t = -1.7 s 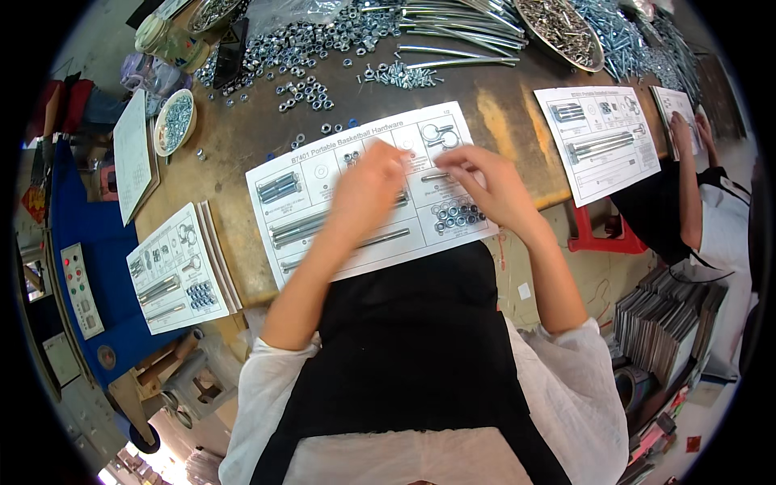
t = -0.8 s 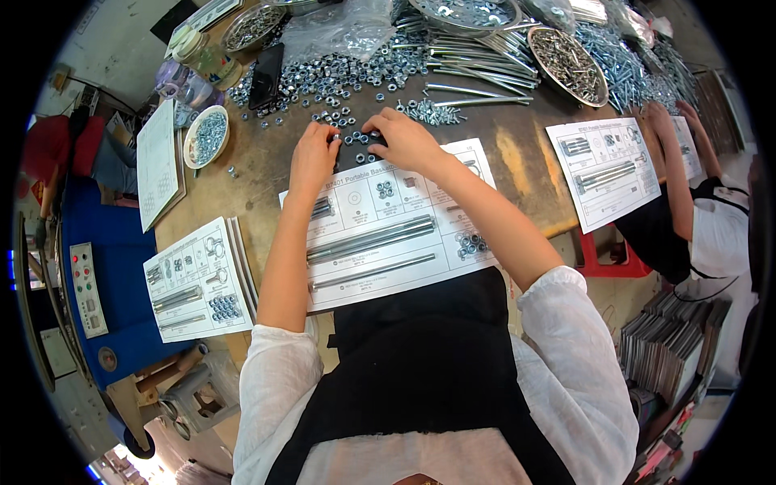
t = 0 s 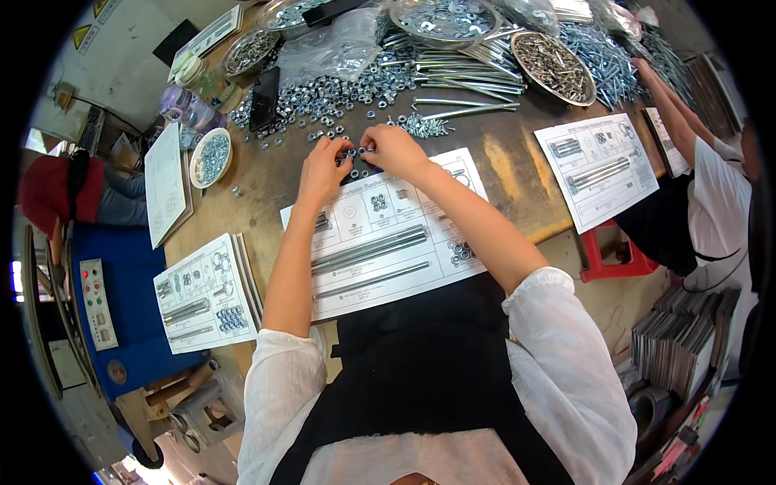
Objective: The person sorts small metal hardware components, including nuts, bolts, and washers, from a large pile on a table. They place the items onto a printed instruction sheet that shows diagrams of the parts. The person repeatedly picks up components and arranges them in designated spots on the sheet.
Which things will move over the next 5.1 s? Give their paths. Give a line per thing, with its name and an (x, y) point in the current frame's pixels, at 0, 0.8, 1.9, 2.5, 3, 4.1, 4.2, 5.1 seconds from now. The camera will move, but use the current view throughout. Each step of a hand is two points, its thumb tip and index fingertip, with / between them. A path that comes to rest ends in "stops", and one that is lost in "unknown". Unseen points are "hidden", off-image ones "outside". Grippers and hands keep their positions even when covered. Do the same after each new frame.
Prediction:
few steel lock nuts: (347, 154) (453, 227) (462, 235) (458, 241) stops
few steel lock nuts: (361, 150) (479, 225) (479, 231) stops
small bunch of silver washers: hidden hidden hidden hidden hidden (457, 29) (453, 30) (468, 10)
left hand: (349, 160)/(350, 148) (453, 235)/(458, 223) (449, 242)/(462, 231) (447, 248)/(458, 223) (351, 246)/(358, 228) (330, 262)/(338, 250) stops
right hand: (365, 158)/(367, 147) (480, 233)/(479, 220) (490, 226)/(480, 224) (496, 214)/(486, 207) (470, 10)/(468, 2) (451, 42)/(449, 28) (451, 42)/(448, 28) outside

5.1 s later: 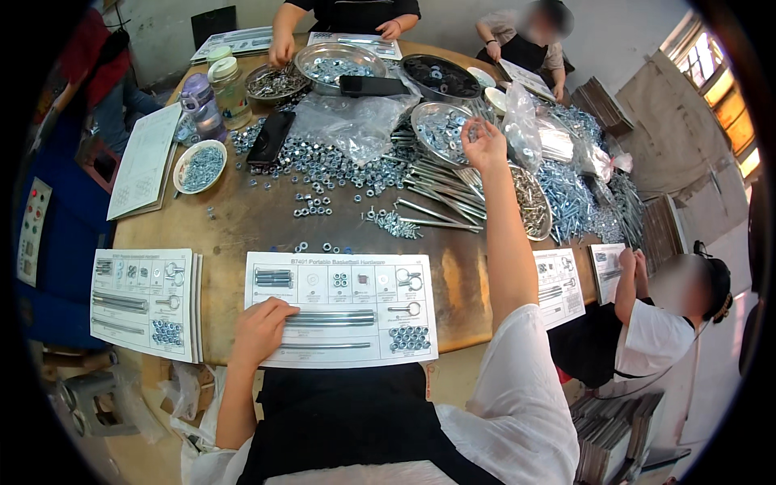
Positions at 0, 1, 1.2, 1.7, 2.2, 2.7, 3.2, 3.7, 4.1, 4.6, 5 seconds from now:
small stack of silver washers: (474, 133) (340, 316) (347, 313) (349, 312) (334, 349) (349, 349) (314, 288) (313, 269) stops
small stack of silver washers: (474, 133) (343, 306) (352, 313) (355, 313) (340, 350) (353, 347) (342, 349) (346, 342) (347, 331) (311, 287) (316, 283)
small bunch of silver washers: (474, 133) (352, 307) (351, 310) (355, 313) (340, 352) (354, 348) (344, 349) (347, 343) (348, 331) (343, 330) (351, 329)
left hand: (284, 316)/(293, 311) (336, 323)/(337, 307) (345, 328)/(342, 301) (349, 326)/(349, 304) (325, 358)/(341, 342) (337, 350)/(340, 339) (313, 303)/(312, 287) (311, 278)/(310, 263) (337, 337)/(341, 322) (311, 294)/(303, 282) (308, 299)/(303, 294)
right hand: (488, 121)/(481, 121) (359, 279)/(329, 267) (359, 278)/(330, 265) (370, 276)/(332, 261) (342, 366)/(333, 353) (345, 364)/(338, 337) (337, 364)/(327, 342) (339, 356)/(330, 339) (336, 343)/(330, 324) (335, 340)/(326, 325) (344, 339)/(334, 326)

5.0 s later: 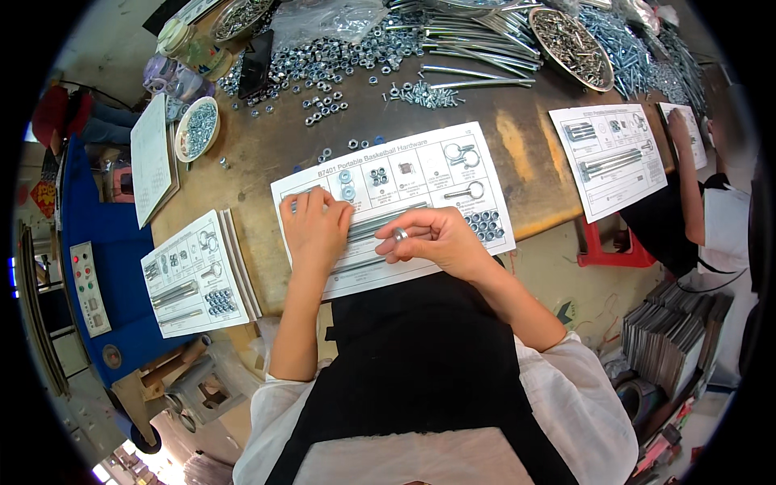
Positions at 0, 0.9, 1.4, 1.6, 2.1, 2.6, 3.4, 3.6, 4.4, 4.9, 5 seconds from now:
small bunch of silver washers: (400, 234) outside hidden hidden hidden hidden hidden hidden hidden hidden hidden
small silver screws: hidden hidden (387, 91) (391, 91) (401, 129) (402, 158) (405, 170) (406, 170) (407, 168) (407, 167) (399, 168)
small silver screws: hidden hidden (456, 96) (468, 99) (406, 167) (408, 161) hidden hidden (408, 170) (408, 171) (401, 172)
small silver screw: hidden hidden hidden hidden hidden hidden (445, 96) (435, 125) (408, 164) (406, 164) (398, 165)
left hand: (351, 211)/(344, 207) (352, 211)/(355, 201) (384, 96)/(377, 95) (385, 98)/(380, 96) (395, 132)/(398, 116) (403, 169)/(407, 147) (403, 171)/(398, 168) (406, 176)/(401, 172) (328, 200)/(328, 195) (290, 234)/(290, 231) (288, 237)/(288, 234)
right hand: (393, 249)/(379, 236) outside (456, 105)/(457, 95) (468, 106)/(468, 99) (414, 165)/(414, 159) (414, 162)/(418, 151) (444, 107)/(447, 91) (437, 134)/(438, 118) (411, 170)/(414, 159) (415, 174)/(415, 159) (421, 164)/(422, 147)

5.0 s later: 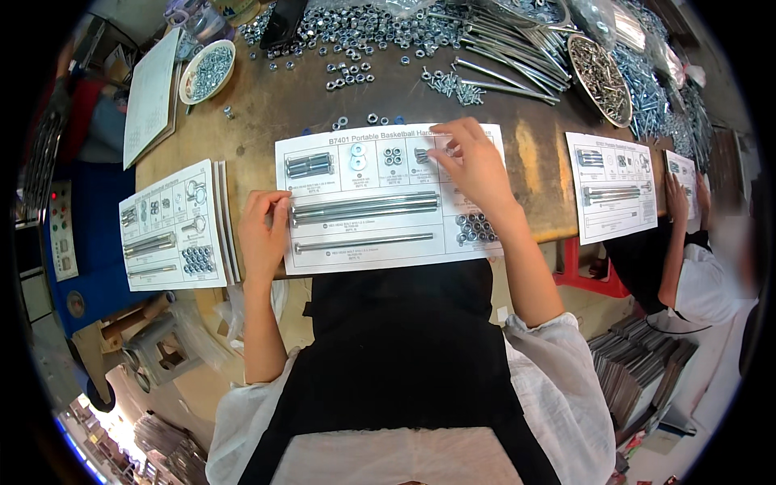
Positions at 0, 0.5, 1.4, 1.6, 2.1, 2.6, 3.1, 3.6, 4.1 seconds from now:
printed hardware sheet with parts laid on it: (390, 196) (390, 196) (392, 194) (394, 192) (392, 190) (359, 183) (208, 199) (185, 225) (189, 226)
left hand: (284, 201)/(283, 198) (281, 263)/(276, 256) (291, 271)/(287, 259) (283, 262)/(285, 258) (300, 270)/(300, 264) (271, 283)/(267, 267) (140, 271)/(142, 260) (126, 278)/(128, 270) (131, 281)/(134, 270)
right hand: (437, 153)/(440, 137) (502, 172)/(503, 153) (511, 166)/(512, 149) (517, 155)/(514, 154) (518, 166)/(509, 165) (506, 139)/(494, 138) (290, 147)/(287, 152) (225, 204)/(224, 206) (223, 206)/(222, 206)

